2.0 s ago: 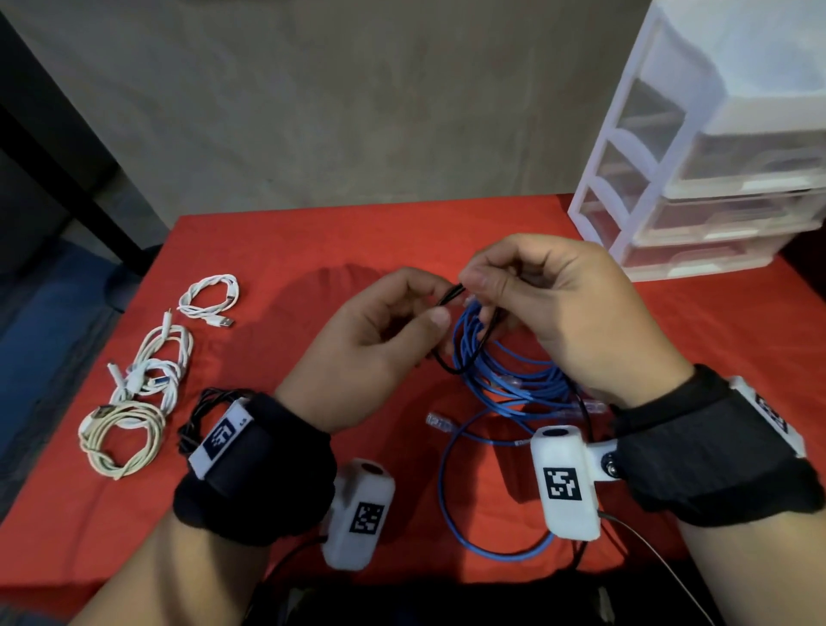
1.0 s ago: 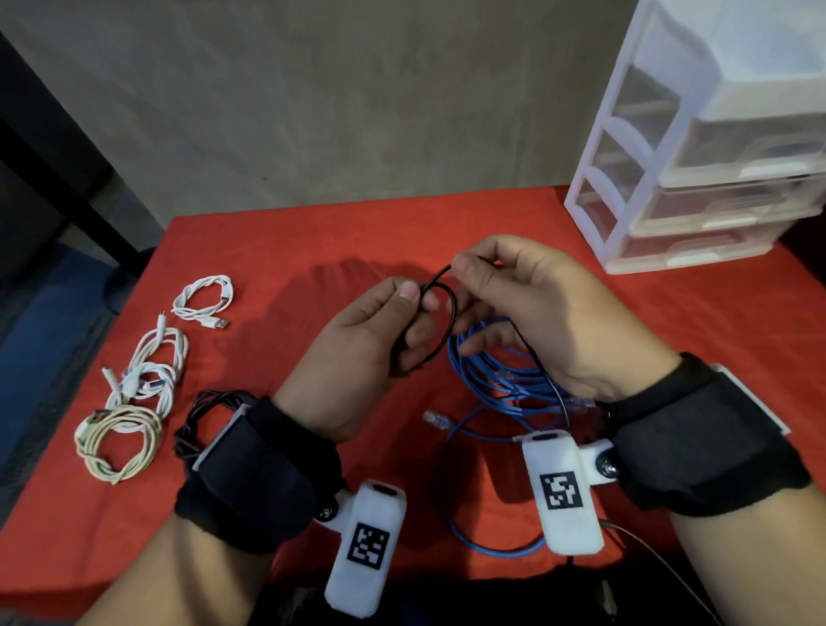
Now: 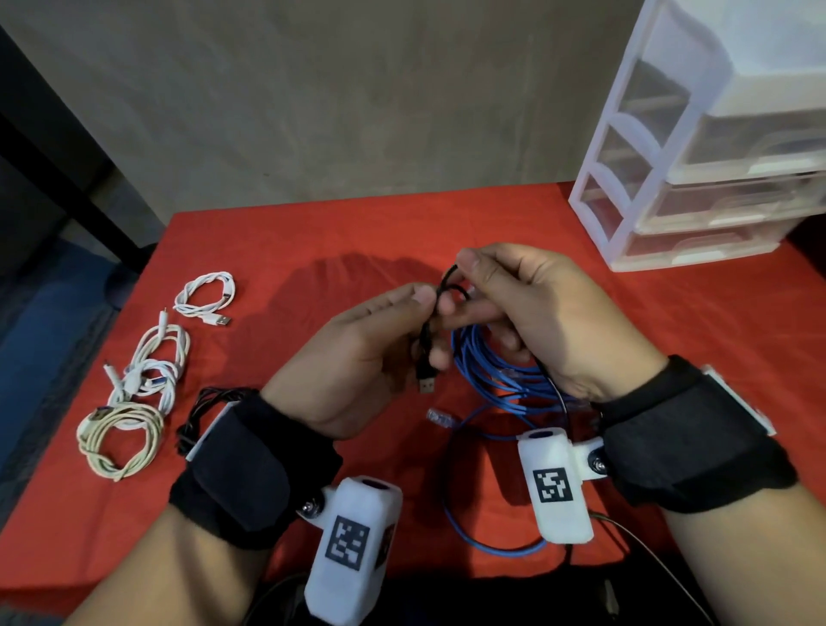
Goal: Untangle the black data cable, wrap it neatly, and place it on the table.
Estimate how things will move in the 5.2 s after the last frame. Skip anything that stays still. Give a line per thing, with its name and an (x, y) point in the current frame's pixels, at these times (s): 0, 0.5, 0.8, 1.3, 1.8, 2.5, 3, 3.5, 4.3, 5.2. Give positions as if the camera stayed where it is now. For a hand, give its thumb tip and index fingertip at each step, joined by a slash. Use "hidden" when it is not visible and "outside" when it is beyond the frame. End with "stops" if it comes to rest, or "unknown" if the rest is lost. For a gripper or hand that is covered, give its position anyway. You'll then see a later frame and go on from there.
black USB data cable: (436, 316) (391, 277) (390, 307) (431, 288) (393, 295) (383, 275) (431, 286) (437, 288) (438, 289) (372, 257)
left hand: (436, 297)/(453, 313) (372, 246)/(388, 259) (383, 269)/(392, 286) (418, 268)/(445, 294) (387, 265)/(399, 288) (358, 239)/(381, 261) (398, 258)/(417, 287) (407, 264)/(435, 289) (406, 263)/(435, 287) (331, 227)/(366, 242)
right hand: (469, 253)/(458, 279) (450, 294)/(458, 313) (449, 360)/(437, 364) (472, 256)/(474, 275) (426, 337)/(437, 358) (455, 294)/(435, 301) (483, 245)/(460, 257) (494, 233)/(479, 258) (432, 328)/(437, 299) (467, 298)/(466, 293)

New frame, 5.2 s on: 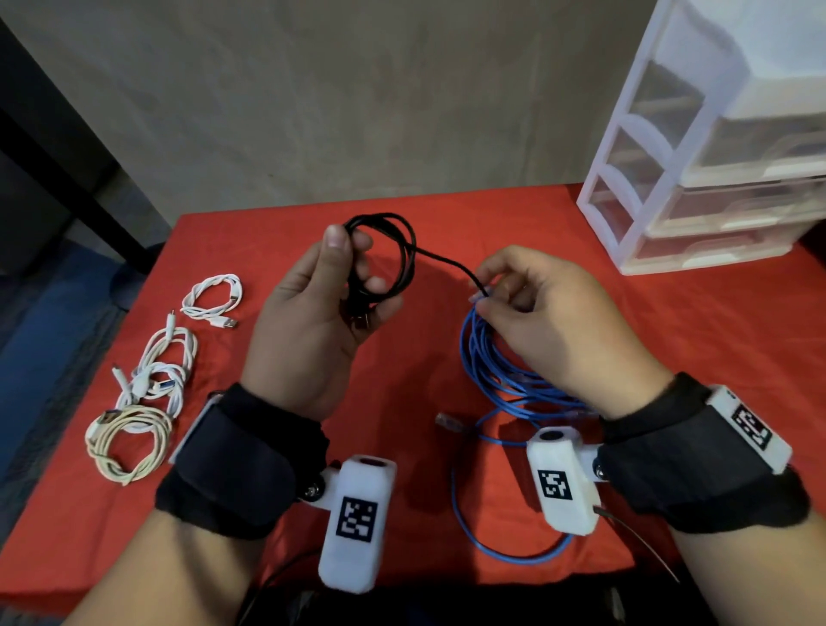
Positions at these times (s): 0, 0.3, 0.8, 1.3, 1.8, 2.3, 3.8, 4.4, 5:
black USB data cable: (382, 261) (403, 269) (421, 287) (435, 293) (442, 342) (418, 319) (442, 288) (435, 299) (421, 315)
left hand: (342, 232)/(377, 246) (363, 241)/(395, 251) (392, 256)/(425, 273) (393, 261)/(424, 288) (452, 313)/(435, 341) (396, 258)/(406, 304) (407, 261)/(423, 271) (409, 282)/(438, 297) (396, 270)/(414, 311)
right hand: (477, 302)/(476, 297) (464, 273)/(465, 265) (465, 282)/(452, 278) (430, 318)/(434, 327) (435, 365)/(429, 364) (485, 274)/(476, 282) (467, 296)/(460, 291) (468, 268)/(464, 286) (447, 285)/(440, 299)

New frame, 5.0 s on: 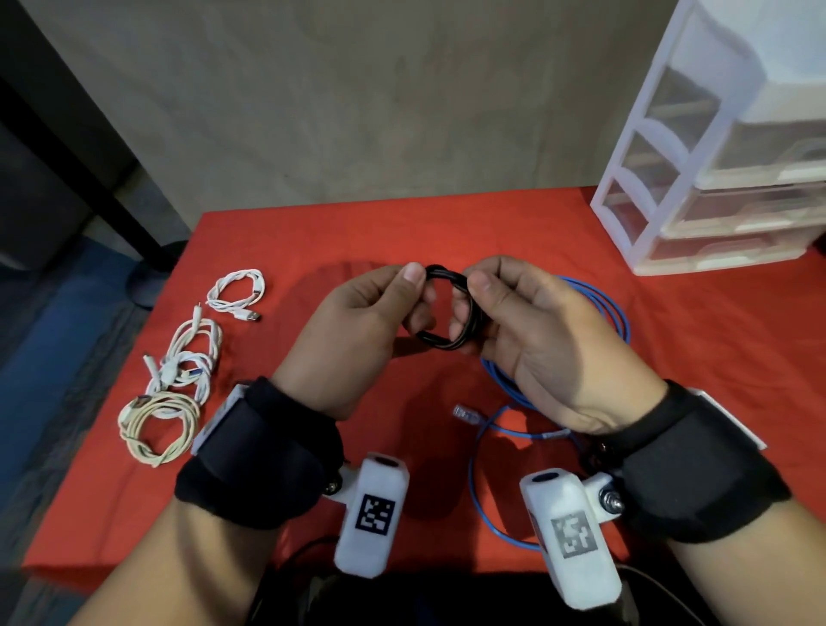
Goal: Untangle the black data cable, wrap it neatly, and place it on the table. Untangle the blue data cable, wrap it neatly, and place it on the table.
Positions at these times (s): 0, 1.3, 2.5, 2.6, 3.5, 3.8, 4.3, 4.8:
black USB data cable: (445, 307) (252, 370) (252, 370) (252, 370) hidden hidden hidden hidden
blue ethernet cable: hidden hidden (567, 387) (603, 365) (637, 450) (532, 329) (546, 525) (601, 602)
left hand: (422, 264)/(438, 304) (224, 339)/(231, 349) (468, 479)/(450, 416) (440, 452)/(428, 410) (420, 234)/(459, 283) (272, 222)/(279, 298) (423, 315)/(453, 299) (512, 316)/(536, 307)
right hand: (471, 278)/(464, 292) (334, 330)/(330, 330) (580, 377)/(582, 364) (597, 348)/(605, 339) (645, 395)/(700, 408) (777, 359)/(795, 354) (636, 417)/(600, 379) (589, 394)/(607, 385)

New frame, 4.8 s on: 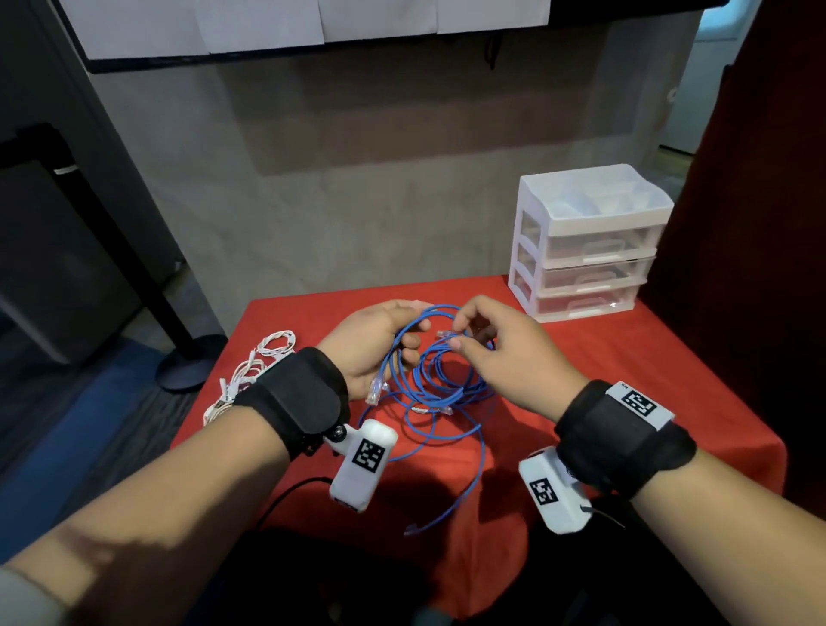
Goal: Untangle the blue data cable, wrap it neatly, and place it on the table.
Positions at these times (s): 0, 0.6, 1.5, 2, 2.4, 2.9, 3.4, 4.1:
blue ethernet cable: (432, 368) (433, 294) (439, 283) (457, 292) (490, 301) (460, 258) (421, 334) (441, 320)
left hand: (421, 310)/(433, 308) (356, 249)/(363, 244) (301, 297)/(307, 290) (392, 252)/(407, 261) (460, 283)/(475, 300) (285, 230)/(290, 208) (320, 267)/(330, 255) (408, 270)/(409, 280)
right hand: (457, 341)/(459, 333) (513, 233)/(516, 227) (659, 246)/(662, 226) (521, 274)/(521, 271) (492, 278)/(512, 264) (569, 275)/(580, 295) (517, 347)/(522, 345) (438, 305)/(452, 326)

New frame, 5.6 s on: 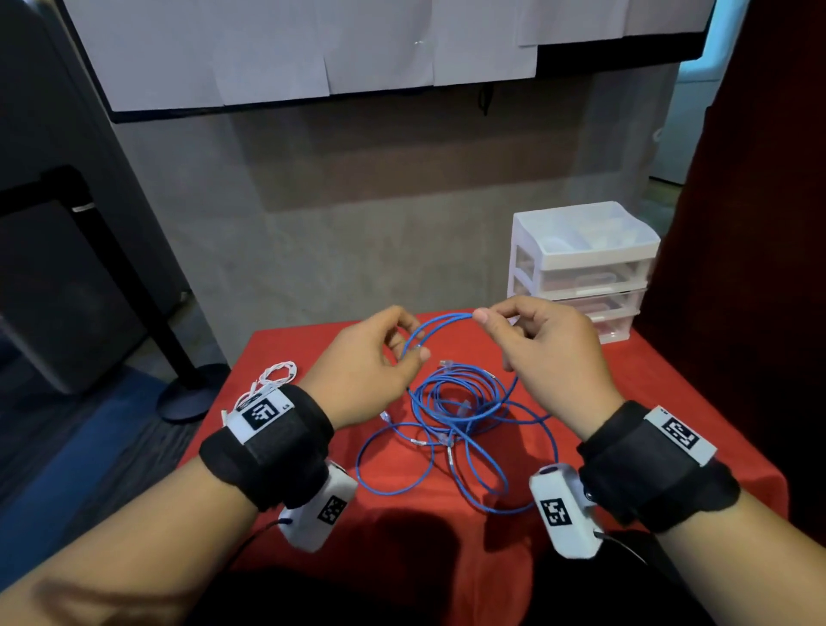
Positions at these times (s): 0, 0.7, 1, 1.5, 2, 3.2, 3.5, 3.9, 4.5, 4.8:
blue ethernet cable: (465, 394) (473, 365) (449, 372) (451, 366) (441, 335) (440, 400) (435, 400) (408, 387) (414, 366) (419, 353)
left hand: (429, 351)/(420, 340) (388, 319)/(397, 349) (363, 296)/(380, 325) (364, 295)/(385, 313) (404, 322)/(416, 327) (423, 348)/(420, 374) (406, 342)/(404, 368) (370, 331)/(381, 358) (370, 322)/(390, 345) (384, 314)/(390, 299)
right hand: (480, 308)/(487, 328) (500, 292)/(501, 304) (485, 338)/(489, 351) (495, 343)/(501, 350) (473, 324)/(475, 324) (464, 335)/(453, 343) (469, 338)/(458, 351) (460, 376)/(454, 392) (411, 384)/(410, 413) (437, 369)/(436, 382)

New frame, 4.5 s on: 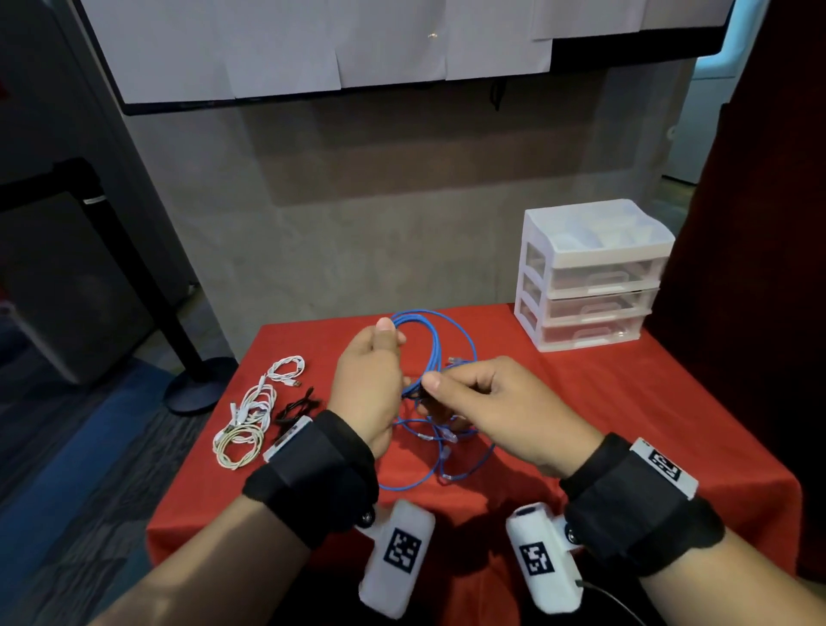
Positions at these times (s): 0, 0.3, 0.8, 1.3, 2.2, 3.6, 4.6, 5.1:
blue ethernet cable: (426, 361) (432, 349) (421, 356) (400, 362) (422, 407) (403, 371) (417, 356) (404, 365)
left hand: (381, 317)/(402, 340) (396, 309)/(403, 294) (386, 303)/(394, 338) (358, 337)/(373, 347) (407, 356)/(418, 375) (363, 338)/(390, 353) (383, 312)/(393, 330) (371, 320)/(380, 339)
right hand: (423, 379)/(421, 409) (449, 365)/(448, 378) (463, 324)/(484, 297) (435, 362)/(432, 387) (478, 302)/(473, 329) (418, 410)/(414, 431) (480, 328)/(483, 338) (479, 378)/(478, 365)

